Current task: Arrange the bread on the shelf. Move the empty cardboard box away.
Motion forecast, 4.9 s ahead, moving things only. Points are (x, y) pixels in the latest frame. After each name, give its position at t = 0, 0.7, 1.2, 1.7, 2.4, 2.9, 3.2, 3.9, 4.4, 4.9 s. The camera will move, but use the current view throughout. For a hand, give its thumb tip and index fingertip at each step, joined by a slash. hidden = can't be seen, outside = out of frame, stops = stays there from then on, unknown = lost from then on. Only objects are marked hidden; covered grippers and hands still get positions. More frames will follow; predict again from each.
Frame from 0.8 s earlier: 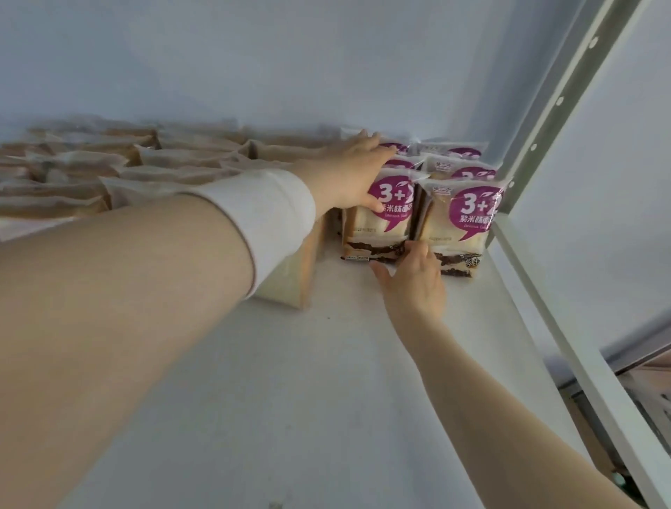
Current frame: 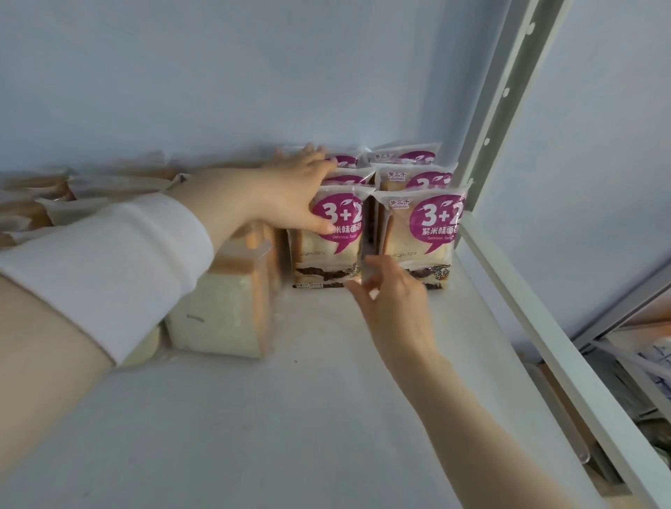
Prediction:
left hand: (337, 228)/(338, 153) (422, 231)/(425, 171) (418, 225)/(427, 151) (370, 436)/(380, 375) unknown
right hand: (350, 277)/(364, 260) (409, 259)/(425, 231) (408, 262)/(447, 219) (458, 487)/(489, 429) unknown

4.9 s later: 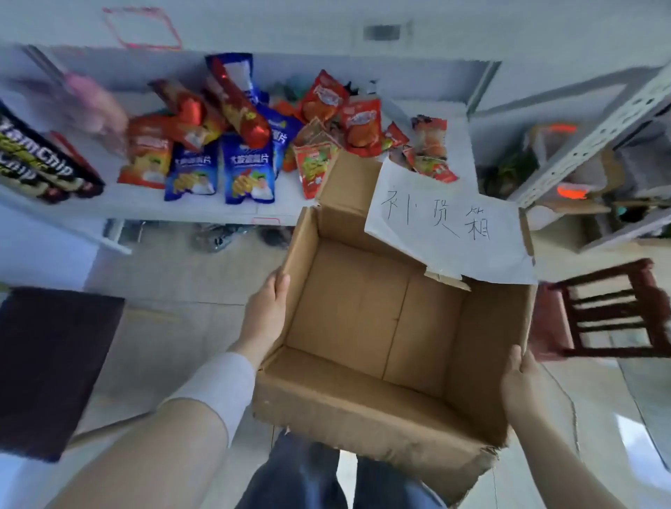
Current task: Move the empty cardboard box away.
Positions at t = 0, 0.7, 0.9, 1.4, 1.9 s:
empty cardboard box with paper label: (392, 320) (60, 356) outside outside outside
left hand: (283, 273)/(282, 272) outside outside outside outside
right hand: (518, 347)/(512, 350) (110, 243)/(134, 242) outside/(22, 256) outside outside

